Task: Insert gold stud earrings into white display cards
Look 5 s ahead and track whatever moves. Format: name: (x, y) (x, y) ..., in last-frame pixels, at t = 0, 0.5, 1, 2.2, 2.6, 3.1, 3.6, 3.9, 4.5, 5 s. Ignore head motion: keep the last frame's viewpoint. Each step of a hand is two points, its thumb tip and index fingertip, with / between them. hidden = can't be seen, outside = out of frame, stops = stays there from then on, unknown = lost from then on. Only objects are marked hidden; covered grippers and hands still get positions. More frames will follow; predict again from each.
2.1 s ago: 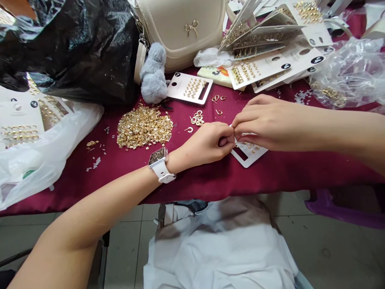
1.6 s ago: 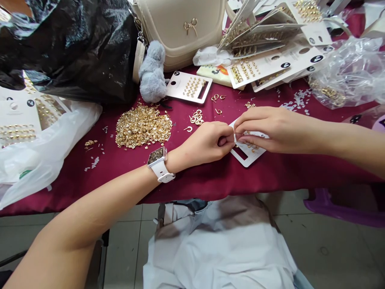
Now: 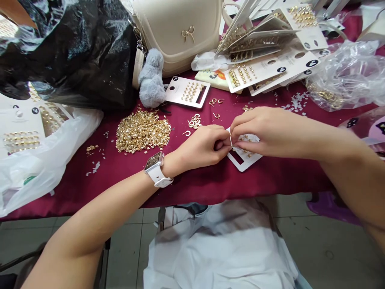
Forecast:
white earring display card: (247, 149) (245, 143) (247, 139) (245, 143) (246, 144) (246, 144) (246, 145) (246, 145) (243, 146) (243, 147)
left hand: (228, 146)/(222, 153) (223, 140)/(222, 144) (224, 140)/(225, 140) (217, 146)/(215, 152) (218, 146)/(216, 152) (220, 145)/(217, 151) (221, 145)/(216, 152) (219, 146)/(215, 152) (217, 149)/(215, 156) (216, 148)/(214, 156)
right hand: (236, 139)/(235, 144) (234, 141)/(233, 146) (236, 131)/(230, 135) (253, 110)/(248, 109) (248, 112)/(242, 118) (250, 111)/(246, 117) (238, 121)/(230, 119) (234, 134)/(229, 139) (223, 144)/(225, 145) (224, 143)/(224, 145)

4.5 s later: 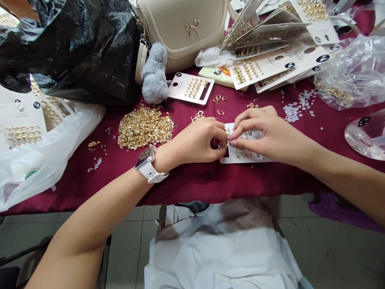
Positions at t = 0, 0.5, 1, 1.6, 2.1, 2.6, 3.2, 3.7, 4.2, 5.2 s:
left hand: (221, 146)/(219, 154) (219, 146)/(217, 154) (220, 146)/(218, 154) (220, 145)/(222, 148) (220, 144)/(222, 148) (214, 143)/(222, 147) stops

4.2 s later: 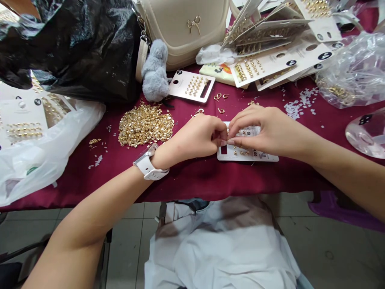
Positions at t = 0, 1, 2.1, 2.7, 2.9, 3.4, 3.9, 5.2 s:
left hand: (215, 141)/(223, 146) (216, 140)/(224, 146) (217, 142)/(224, 146) (226, 146)/(224, 148) (228, 144)/(226, 146) (223, 138)/(227, 143) (220, 138)/(226, 142) (179, 92)/(184, 88)
right hand: (227, 140)/(229, 144) (233, 137)/(231, 143) (235, 137)/(234, 143) (234, 137)/(234, 145) (235, 135)/(233, 142) (237, 134)/(234, 140) (234, 136)/(235, 142) (242, 107)/(240, 112)

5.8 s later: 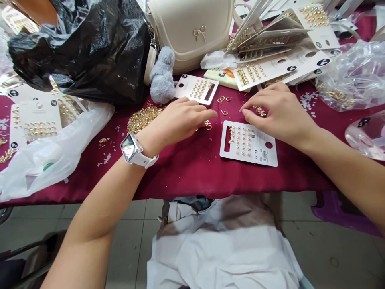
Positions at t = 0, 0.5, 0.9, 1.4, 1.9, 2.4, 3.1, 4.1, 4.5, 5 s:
white earring display card: (248, 144) (248, 144) (248, 144) (248, 144) (248, 144) (250, 144) (205, 87) (206, 104) (208, 104) (212, 107)
small gold hoop earring: (208, 124) (222, 114) (230, 120) (231, 114) (228, 114) (245, 97) hidden (234, 119) (234, 119) (232, 122)
left hand: (204, 119)/(213, 119) (221, 116)/(226, 106) (240, 118)/(233, 110) (236, 115)/(231, 103) (241, 113)/(228, 107) (251, 141)/(251, 104) (217, 89)/(213, 75) (235, 143)/(229, 78) (234, 143)/(230, 75) (240, 146)/(230, 86)
right hand: (243, 112)/(241, 117) (235, 117)/(227, 108) (227, 127)/(226, 124) (236, 116)/(228, 115) (229, 125)/(223, 122) (245, 100)/(238, 103) (296, 56)/(278, 63) (234, 119)/(230, 122) (239, 118)/(232, 121) (235, 124)/(229, 128)

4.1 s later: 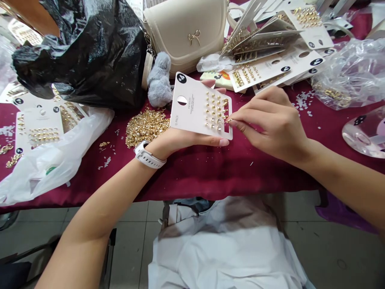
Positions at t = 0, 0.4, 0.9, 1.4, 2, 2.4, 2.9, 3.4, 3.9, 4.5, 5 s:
white earring display card: (201, 107) (202, 107) (207, 109) (208, 106) (199, 102) (203, 106) (205, 108) (201, 105) (197, 93) (220, 86) (225, 89)
small gold hoop earring: (229, 120) (229, 120) (228, 124) (227, 126) (239, 109) (230, 122) (226, 127) (223, 122) hidden hidden hidden
left hand: (230, 144)/(222, 81) (229, 144)/(223, 79) (235, 148)/(225, 89) (234, 149)/(232, 111) (231, 133)/(211, 69) (233, 139)/(216, 75) (235, 145)/(219, 87) (233, 143)/(219, 82) (227, 124)/(205, 70) (227, 131)/(209, 83) (223, 117)/(216, 116)
right hand: (229, 121)/(226, 124) (233, 119)/(227, 123) (231, 125)/(225, 129) (227, 127)/(227, 127) (244, 114)/(230, 109) (234, 122)/(230, 126) (235, 123)/(228, 132) (234, 125)/(221, 126) (233, 127)/(221, 112) (223, 122)/(218, 115) (226, 116)/(223, 113)

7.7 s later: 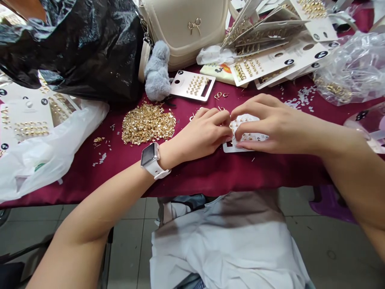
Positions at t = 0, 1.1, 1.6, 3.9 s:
right hand: (236, 142)/(236, 140) (263, 99)/(263, 97) (253, 99)/(254, 103) (247, 102)/(241, 102)

